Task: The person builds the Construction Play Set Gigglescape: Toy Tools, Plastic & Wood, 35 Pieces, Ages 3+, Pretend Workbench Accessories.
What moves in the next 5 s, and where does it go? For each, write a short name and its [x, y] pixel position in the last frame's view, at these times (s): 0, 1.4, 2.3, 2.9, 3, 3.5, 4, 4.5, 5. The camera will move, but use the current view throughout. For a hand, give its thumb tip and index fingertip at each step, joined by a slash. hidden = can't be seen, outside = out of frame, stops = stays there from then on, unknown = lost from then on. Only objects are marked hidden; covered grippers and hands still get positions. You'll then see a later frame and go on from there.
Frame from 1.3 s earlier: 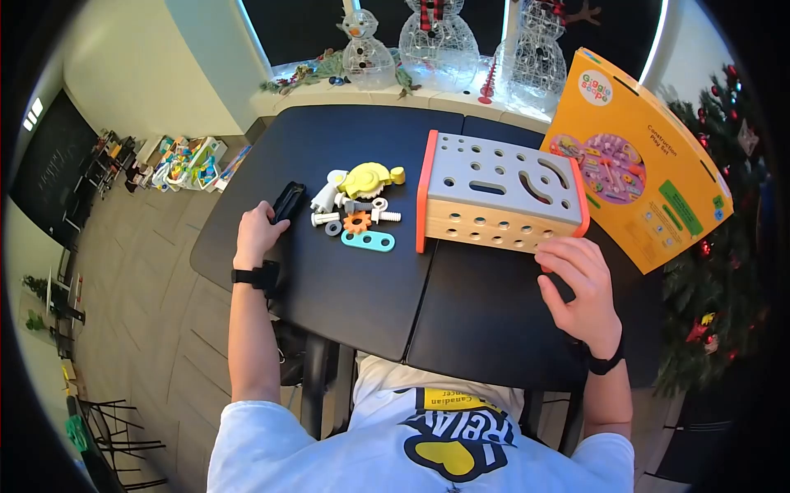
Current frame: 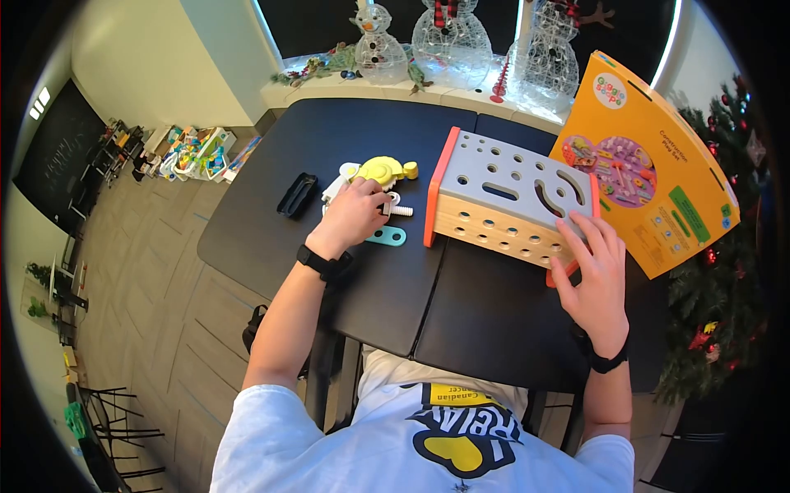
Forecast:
wooden toy toolbox with red ends: [512, 200] [537, 208] [537, 216] stops
white toy bolt: [397, 210] [606, 216] [599, 222] [602, 224] [600, 225] [602, 224] [606, 218] [603, 225] [598, 228]
left hand: [384, 217]/[388, 200] [603, 212]/[604, 206] [585, 211]/[597, 205] [588, 205]/[592, 201] [585, 208]/[588, 204] [601, 209]/[595, 202] [596, 216]/[601, 217] [591, 218]/[596, 217] [585, 216]/[586, 206]
right hand: [561, 262]/[565, 224] [587, 257]/[598, 221] stops

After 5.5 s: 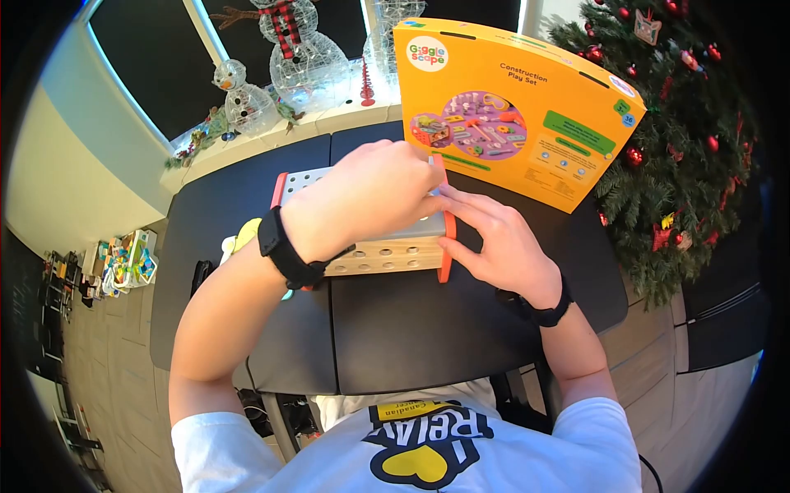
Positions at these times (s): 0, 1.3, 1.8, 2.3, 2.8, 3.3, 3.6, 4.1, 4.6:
left hand: [427, 203]/[418, 190] [419, 208]/[417, 200] [421, 206]/[414, 193] [431, 217]/[438, 207] [422, 210]/[429, 207] [426, 205]/[406, 200] [414, 211]/[421, 208] [428, 198]/[417, 193] [432, 216]/[437, 204]

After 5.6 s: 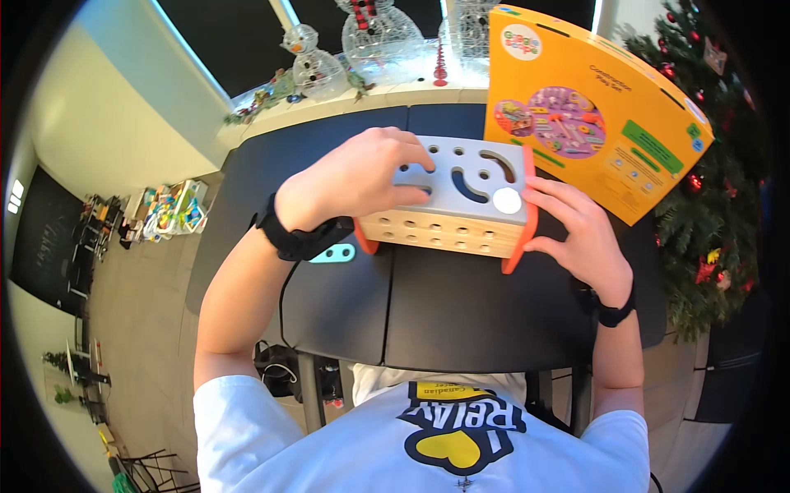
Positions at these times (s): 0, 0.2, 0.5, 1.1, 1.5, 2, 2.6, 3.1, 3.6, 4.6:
wooden toy toolbox with red ends: [451, 197] [442, 201] [434, 211] [434, 212] [433, 210] [437, 209] [442, 203] [447, 203] [458, 192] [459, 218]
gray toy bolt: hidden hidden hidden [313, 222] [312, 228] [409, 255] [429, 242] [437, 205] stops
left hand: [417, 193]/[425, 167] [375, 206]/[381, 176] [364, 197]/[366, 175] [307, 230]/[303, 216] [307, 236]/[302, 222] [402, 274]/[399, 251] [410, 242]/[382, 228] [377, 211]/[370, 191] [374, 211]/[369, 184] [391, 273]/[369, 181]
right hand: [533, 249]/[529, 195] [525, 262]/[529, 210] [487, 300]/[511, 245] [487, 299]/[507, 243] [487, 297]/[499, 237] [483, 295]/[493, 239] [492, 284]/[507, 234] [489, 318]/[521, 242] [537, 247]/[546, 205] [536, 262]/[535, 216]

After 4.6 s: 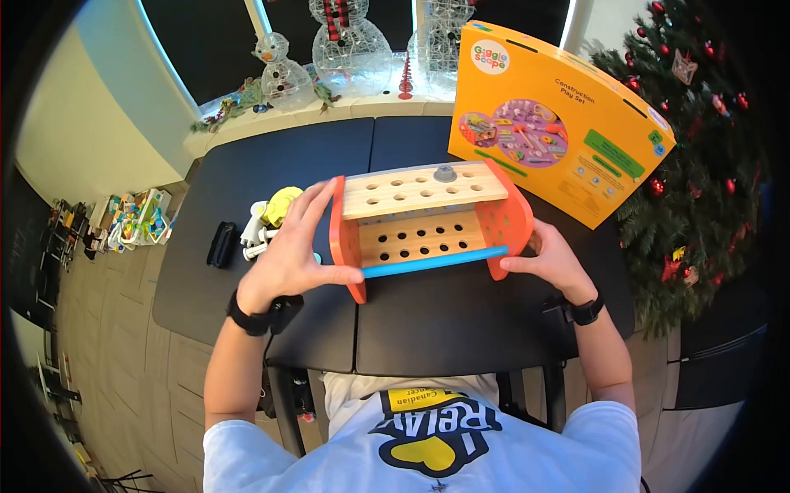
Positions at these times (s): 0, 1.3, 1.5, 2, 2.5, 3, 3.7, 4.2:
gray toy bolt: [446, 173] [446, 173] [446, 173] [446, 173] [446, 173] [446, 173] [379, 213] [384, 212]
gray toy nut: hidden hidden [266, 259] [302, 244] [384, 212] [453, 196] [414, 211] [414, 212]
left hand: [360, 278]/[339, 189] [289, 252]/[282, 248] [267, 272]/[268, 250] [263, 271]/[264, 264] [373, 230]/[363, 215] [372, 186]/[361, 185] [397, 208]/[381, 212] [399, 208]/[380, 214]
right hand: [502, 265]/[499, 221] [468, 146]/[465, 138] [463, 152]/[463, 130] [454, 186]/[447, 165] [409, 227]/[400, 199] [459, 206]/[459, 189] [424, 211]/[430, 207] [417, 208]/[425, 214]

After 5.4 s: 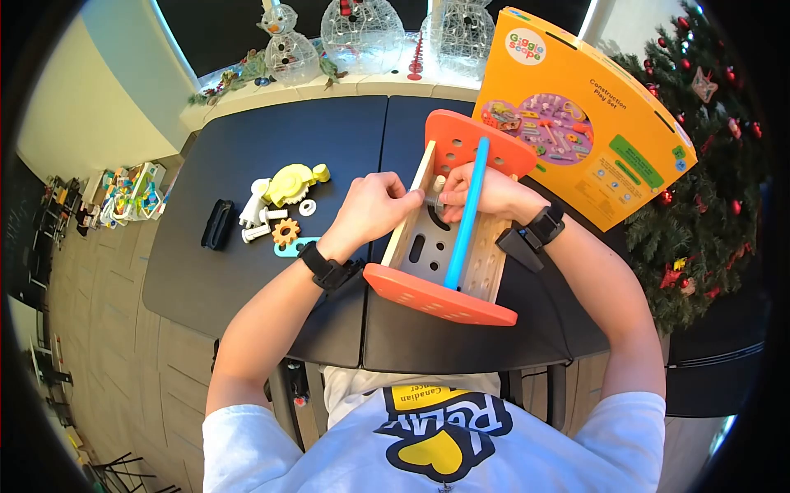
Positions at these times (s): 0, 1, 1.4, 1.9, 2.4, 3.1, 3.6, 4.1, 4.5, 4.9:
right hand: [438, 195]/[445, 200] [443, 218]/[453, 200] [444, 212]/[451, 198] [441, 213]/[446, 196] [443, 210]/[447, 192] [448, 201]/[445, 197] [445, 208]/[447, 198] [440, 204]/[447, 214] stops

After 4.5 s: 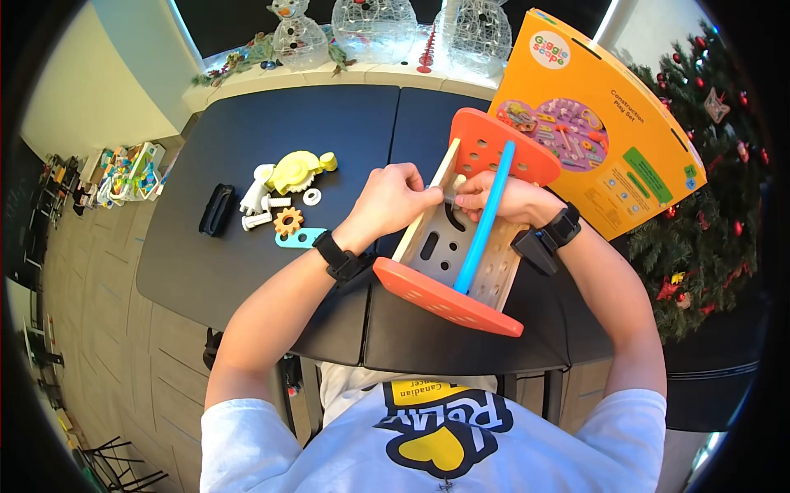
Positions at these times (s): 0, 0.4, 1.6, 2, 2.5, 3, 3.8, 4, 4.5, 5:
right hand: [452, 201]/[455, 209] [455, 200]/[458, 207] [450, 196]/[456, 202] stops

